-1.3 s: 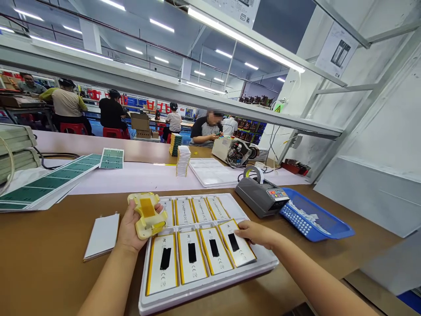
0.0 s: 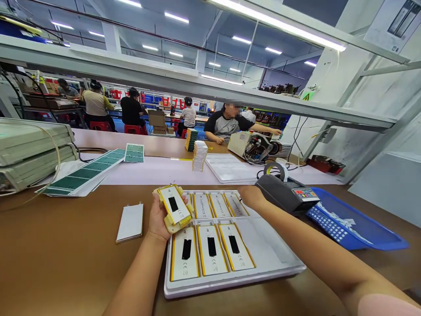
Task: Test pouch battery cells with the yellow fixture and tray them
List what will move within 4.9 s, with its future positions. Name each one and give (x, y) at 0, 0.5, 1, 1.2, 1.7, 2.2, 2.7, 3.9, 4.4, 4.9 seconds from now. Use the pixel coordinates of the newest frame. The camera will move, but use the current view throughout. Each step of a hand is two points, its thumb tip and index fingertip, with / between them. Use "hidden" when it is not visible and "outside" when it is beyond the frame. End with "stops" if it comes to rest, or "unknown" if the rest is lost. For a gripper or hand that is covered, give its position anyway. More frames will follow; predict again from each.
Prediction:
yellow test fixture: (174, 215) (175, 217) (172, 226) (170, 224) (144, 211) (124, 203) (133, 211) (168, 201) (178, 210) (175, 213)
pouch battery cell with black tape: (173, 204) (173, 206) hidden hidden hidden hidden hidden (129, 221) stops
white pouch battery cell with yellow edges: (236, 205) (232, 197) (162, 210) (159, 211) (149, 197) hidden hidden hidden hidden hidden
pouch battery cell with black tape: (235, 246) (235, 246) (235, 246) (235, 246) (235, 246) (235, 246) (235, 246) (233, 242) (194, 197) (176, 199)
thin black pick tool: (241, 200) (224, 201) (202, 202) (193, 203) (223, 204) (225, 207) (226, 208) (236, 220) (230, 206) (225, 195)
left hand: (157, 193)/(178, 190) (157, 195)/(178, 192) (153, 196)/(174, 190) (146, 196)/(173, 189) (146, 197)/(146, 187) (137, 207)/(121, 195) (150, 210)/(136, 205) (169, 195)/(172, 189) (170, 193)/(184, 187) (156, 193)/(173, 186)
right hand: (243, 196)/(240, 196) (228, 190)/(234, 196) (171, 201)/(177, 203) (193, 194)/(197, 199) (225, 197)/(227, 204) (225, 199)/(229, 206) (228, 202)/(231, 207) (236, 224)/(239, 231) (195, 191)/(198, 194) (227, 192)/(227, 191)

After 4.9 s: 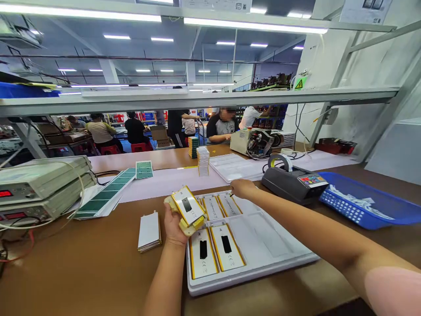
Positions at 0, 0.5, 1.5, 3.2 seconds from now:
yellow test fixture: (187, 218) (177, 216) (185, 223) hidden
pouch battery cell with black tape: (187, 205) (177, 206) (180, 213) hidden
white pouch battery cell with yellow edges: (228, 205) (228, 206) (193, 203) hidden
thin black pick tool: (232, 195) hidden hidden (243, 232)
left hand: (168, 202)/(182, 194) (157, 205)/(174, 195) (165, 206)/(185, 197) unknown
right hand: (233, 192)/(234, 191) (234, 198)/(232, 198) (194, 197)/(195, 199) (245, 225)/(244, 229)

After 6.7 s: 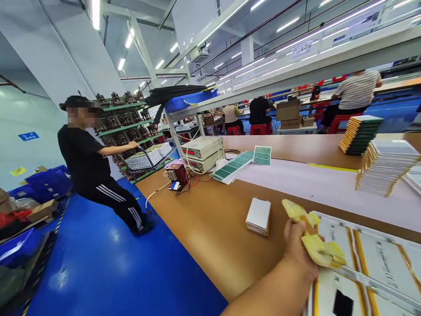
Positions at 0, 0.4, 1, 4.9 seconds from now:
yellow test fixture: (314, 233) (331, 235) (321, 222) (267, 192)
thin black pick tool: hidden hidden outside (392, 254)
left hand: (305, 223)/(305, 222) (336, 231)/(345, 234) (300, 199)/(329, 205) (277, 200)/(263, 182)

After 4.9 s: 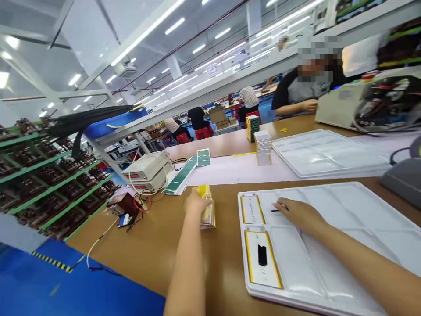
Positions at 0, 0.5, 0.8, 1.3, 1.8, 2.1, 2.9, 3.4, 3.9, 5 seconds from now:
yellow test fixture: (205, 200) (207, 205) (215, 203) (228, 200) (228, 200) (224, 199) (225, 209) (223, 209) (222, 211) (213, 209)
pouch battery cell with black tape: (262, 257) (262, 257) (262, 257) (262, 257) (262, 257) (258, 251) (222, 200) (221, 203) (220, 202) hidden
white pouch battery cell with yellow edges: (252, 209) (252, 209) (252, 209) (252, 209) (252, 209) (252, 209) (252, 209) (252, 209) (244, 180) (210, 201)
white plastic compartment tray: (322, 233) (322, 233) (322, 233) (322, 233) (322, 233) (322, 233) (322, 233) (322, 233) (322, 233) (311, 235)
thin black pick tool: (276, 211) (275, 208) (273, 203) (271, 226) hidden hidden (253, 189) (257, 202) hidden (344, 221)
right hand: (274, 204)/(278, 211) (276, 200)/(278, 205) (273, 196)/(277, 200) (273, 219)/(277, 220) (274, 235)/(277, 239) (256, 236)/(263, 244) (249, 188)/(256, 187) (257, 200)/(259, 203) (241, 183)/(241, 185) (352, 221)/(348, 222)

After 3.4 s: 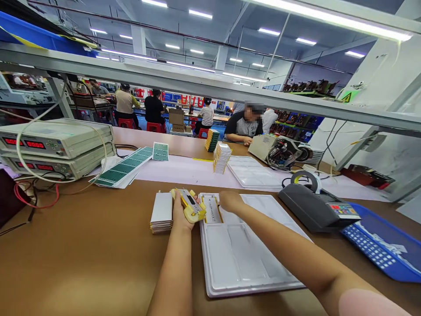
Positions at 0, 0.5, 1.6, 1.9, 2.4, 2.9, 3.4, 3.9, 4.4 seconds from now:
yellow test fixture: (189, 209) (191, 210) (187, 206) (186, 203) (196, 206) (207, 211) stops
white pouch battery cell with yellow edges: (211, 209) (215, 181) (186, 196) (184, 194) (194, 197) (209, 203) stops
white plastic compartment tray: (253, 233) (253, 233) (252, 233) (261, 221) (292, 157) (270, 161) (256, 164) (256, 166) hidden
thin black pick tool: (219, 205) hidden (273, 220) (282, 206) (296, 158) (272, 162) (257, 163) (258, 167) hidden
left hand: (178, 190)/(190, 193) (176, 190)/(190, 188) (183, 197)/(183, 184) (180, 196)/(179, 182) (191, 197)/(194, 184) (208, 201)/(212, 195) (210, 201)/(212, 197) stops
right hand: (220, 202)/(221, 205) (212, 183)/(210, 185) (278, 219)/(275, 221) (289, 204)/(282, 205) (300, 162)/(303, 163) unknown

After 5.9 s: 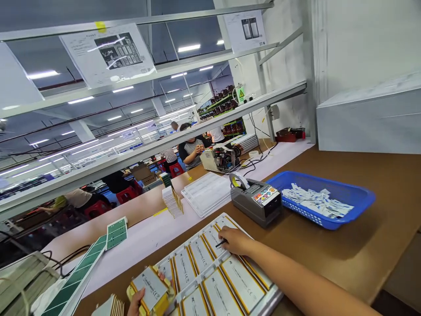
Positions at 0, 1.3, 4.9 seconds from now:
yellow test fixture: (151, 297) (156, 311) (154, 294)
white pouch battery cell with yellow edges: (149, 287) (154, 297) hidden
thin black pick tool: (220, 243) (226, 253) (221, 250)
left hand: (153, 291)/(145, 277) (150, 296)/(158, 277) (153, 289)/(158, 290)
right hand: (224, 247)/(220, 242) (228, 254)/(227, 252) (219, 249)/(224, 253)

